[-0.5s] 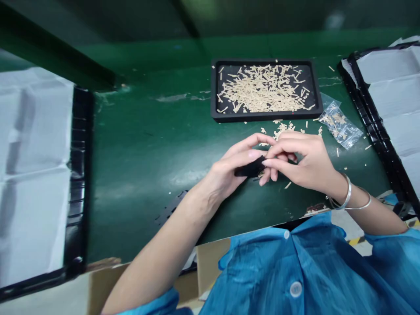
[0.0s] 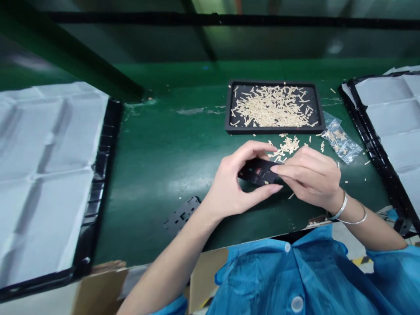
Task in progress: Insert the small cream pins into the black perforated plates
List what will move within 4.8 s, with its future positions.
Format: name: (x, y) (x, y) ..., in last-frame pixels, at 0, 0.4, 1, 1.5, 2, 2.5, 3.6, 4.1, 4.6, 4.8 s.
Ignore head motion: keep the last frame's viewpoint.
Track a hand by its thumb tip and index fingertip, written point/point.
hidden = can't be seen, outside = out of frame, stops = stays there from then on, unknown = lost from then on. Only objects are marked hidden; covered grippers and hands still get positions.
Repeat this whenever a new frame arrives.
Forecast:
black perforated plate: (260, 172) (270, 175) (271, 168) (279, 172) (278, 177) (278, 179) (304, 64) stops
left hand: (284, 186)/(278, 156) (287, 191)/(282, 153) (284, 175)/(276, 151) (287, 187)/(277, 156) (281, 186)/(276, 167) (281, 183)/(272, 169) unknown
right hand: (279, 170)/(272, 177) (283, 164)/(275, 173) (277, 163)/(267, 170) (286, 170)/(267, 174) (285, 175)/(269, 179) (285, 174)/(270, 178) (306, 86)/(302, 81) (318, 124)/(311, 125) (277, 177)/(277, 175) (268, 184)/(272, 183)

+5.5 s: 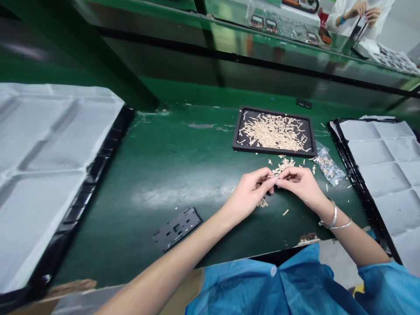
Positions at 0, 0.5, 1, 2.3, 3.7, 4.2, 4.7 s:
empty black tray with white liner: (384, 175) (384, 175) (404, 188) hidden hidden outside hidden
left hand: (278, 179)/(274, 189) (267, 187)/(259, 197) (269, 180)/(265, 173) unknown
right hand: (273, 182)/(277, 185) (273, 188)/(278, 187) (368, 196)/(363, 196) outside/(416, 262) (31, 180)/(65, 179) (44, 183)/(92, 196) outside/(414, 255)

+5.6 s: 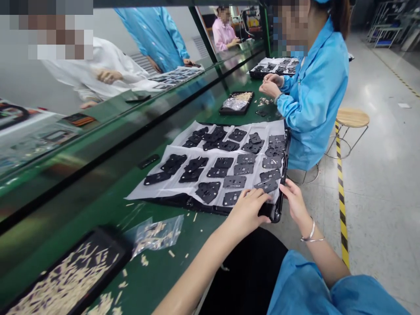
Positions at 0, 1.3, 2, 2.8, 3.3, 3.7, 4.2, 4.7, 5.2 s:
white-lined tray of black plates: (217, 164) (213, 161) (216, 161) (237, 162) (234, 159) (233, 155) (234, 156) (227, 154) (227, 154)
stack of black perforated plates: (268, 182) (268, 171) (268, 170) (35, 309) outside outside outside outside outside
left hand: (266, 220)/(271, 205) (270, 177)/(270, 173) (268, 174)/(271, 175) (50, 307)/outside unknown
right hand: (278, 185)/(277, 182) (276, 182)/(275, 181) (277, 183)/(276, 180) (279, 183)/(282, 181) (268, 182)/(270, 181) (262, 186)/(265, 184) (272, 186)/(271, 191) outside outside

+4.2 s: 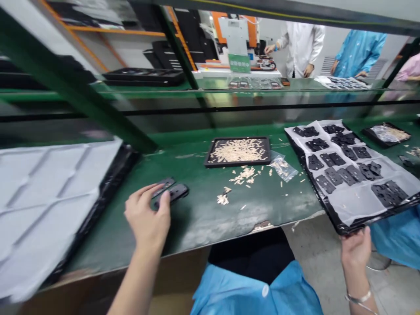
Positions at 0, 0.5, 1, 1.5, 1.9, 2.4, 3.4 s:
black perforated plate: hidden (157, 227) (162, 225) (168, 223) (172, 221) stops
stack of black perforated plates: (171, 192) (166, 200) stops
black perforated plate: (163, 186) (154, 190) stops
tiny black and gold insert: hidden hidden (235, 190) (232, 191) (228, 177) (239, 173) (227, 181)
left hand: (167, 192)/(164, 190) (166, 224)/(157, 216) (198, 206)/(203, 199) (221, 174)/(227, 170) (226, 179)/(229, 182) (231, 194)/(222, 202) (227, 184)/(228, 190)
right hand: (363, 226)/(351, 226) (268, 218)/(268, 227) (239, 191)/(236, 192) (237, 191)/(235, 192) (223, 178)/(235, 182) (237, 169)/(243, 172) (223, 180)/(231, 182)

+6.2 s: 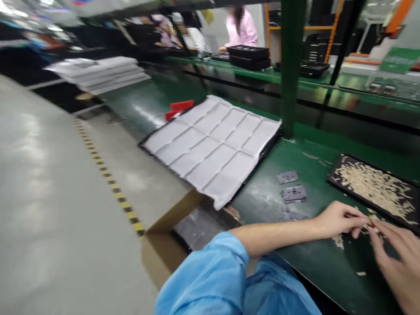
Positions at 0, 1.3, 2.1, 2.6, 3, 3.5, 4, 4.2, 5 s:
tiny black and gold insert: (369, 222) (366, 221) (360, 219) (362, 220) (366, 221) (367, 227) (370, 230) (373, 235) (382, 234)
left hand: (371, 224)/(374, 230) (367, 224)/(363, 229) (362, 222)/(355, 229) (365, 224)/(354, 228) (369, 222)/(356, 226) (371, 227)/(356, 230) (378, 234)/(360, 227) (378, 234)/(359, 229) (297, 194)/(295, 188)

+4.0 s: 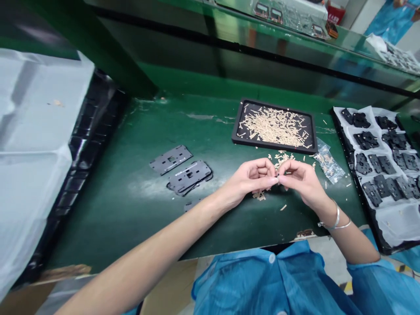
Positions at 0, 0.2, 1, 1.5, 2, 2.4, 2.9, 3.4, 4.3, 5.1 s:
black perforated plate: hidden hidden (194, 169) (196, 175) (264, 161) (263, 164) stops
tiny black and gold insert: (278, 178) (280, 182) (287, 176) (286, 177) (279, 169) (276, 175) (275, 177) stops
left hand: (281, 179)/(271, 179) (281, 180)/(271, 181) (199, 177)/(193, 171) (199, 172)/(192, 173) (270, 157)/(251, 157) (269, 161)/(249, 161) stops
right hand: (274, 179)/(280, 180) (276, 181)/(280, 183) (286, 174)/(289, 176) (283, 176)/(285, 176) (279, 171)/(283, 172) (278, 177)/(282, 179) (276, 179)/(281, 181) (278, 178)/(281, 181) (274, 179)/(280, 180) (273, 180)/(279, 181)

